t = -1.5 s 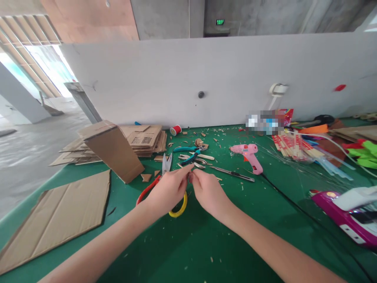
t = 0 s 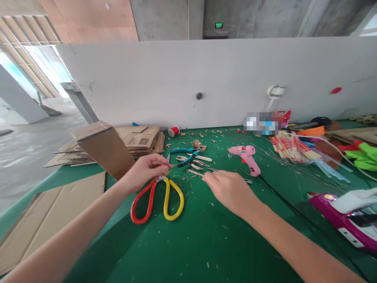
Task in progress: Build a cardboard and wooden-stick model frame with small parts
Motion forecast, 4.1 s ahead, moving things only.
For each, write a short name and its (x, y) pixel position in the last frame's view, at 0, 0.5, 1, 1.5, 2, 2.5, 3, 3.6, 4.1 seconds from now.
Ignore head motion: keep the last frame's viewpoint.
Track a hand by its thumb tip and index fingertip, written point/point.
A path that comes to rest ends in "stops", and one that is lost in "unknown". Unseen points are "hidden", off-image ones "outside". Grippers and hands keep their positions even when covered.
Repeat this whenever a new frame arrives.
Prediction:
small cardboard disc: (176, 178) (185, 172) (185, 173) hidden hidden hidden hidden hidden (192, 176)
short wooden stick: (196, 172) (203, 175) (194, 175) (191, 182) (193, 181) (193, 174) (194, 179) hidden hidden
left hand: (173, 169)/(173, 168) (188, 176)/(191, 165) (192, 178)/(191, 175) (185, 184)/(191, 181) (187, 184)/(193, 182) (187, 176)/(190, 167) (187, 183)/(193, 171) (188, 187)/(194, 178) (191, 182)/(196, 167)
right hand: (208, 179)/(206, 186) (208, 177)/(209, 180) (203, 181)/(200, 183) (201, 189)/(197, 193) (196, 183)/(197, 188) (199, 179)/(198, 186) (197, 179)/(201, 190) (203, 188)/(198, 195) (195, 176)/(202, 189)

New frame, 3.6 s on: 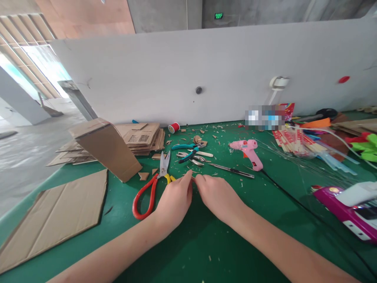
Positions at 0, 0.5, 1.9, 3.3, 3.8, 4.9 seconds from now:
small cardboard disc: hidden (192, 171) hidden (180, 173) (180, 174) hidden
slim metal utility knife: (232, 170) (232, 170) hidden hidden (219, 155) (208, 181)
wooden axle with cardboard discs: (197, 140) (197, 140) (197, 140) (197, 140) (199, 139) (193, 170)
left hand: (188, 182)/(195, 173) (191, 177)/(196, 162) (181, 172)/(186, 173) (181, 166)/(186, 166) (201, 139)/(198, 134) (187, 174)/(191, 171)
right hand: (204, 183)/(199, 190) (195, 171)/(202, 184) (214, 169)/(216, 176) (223, 168)/(224, 167) (227, 159)/(225, 163) (210, 180)/(219, 185)

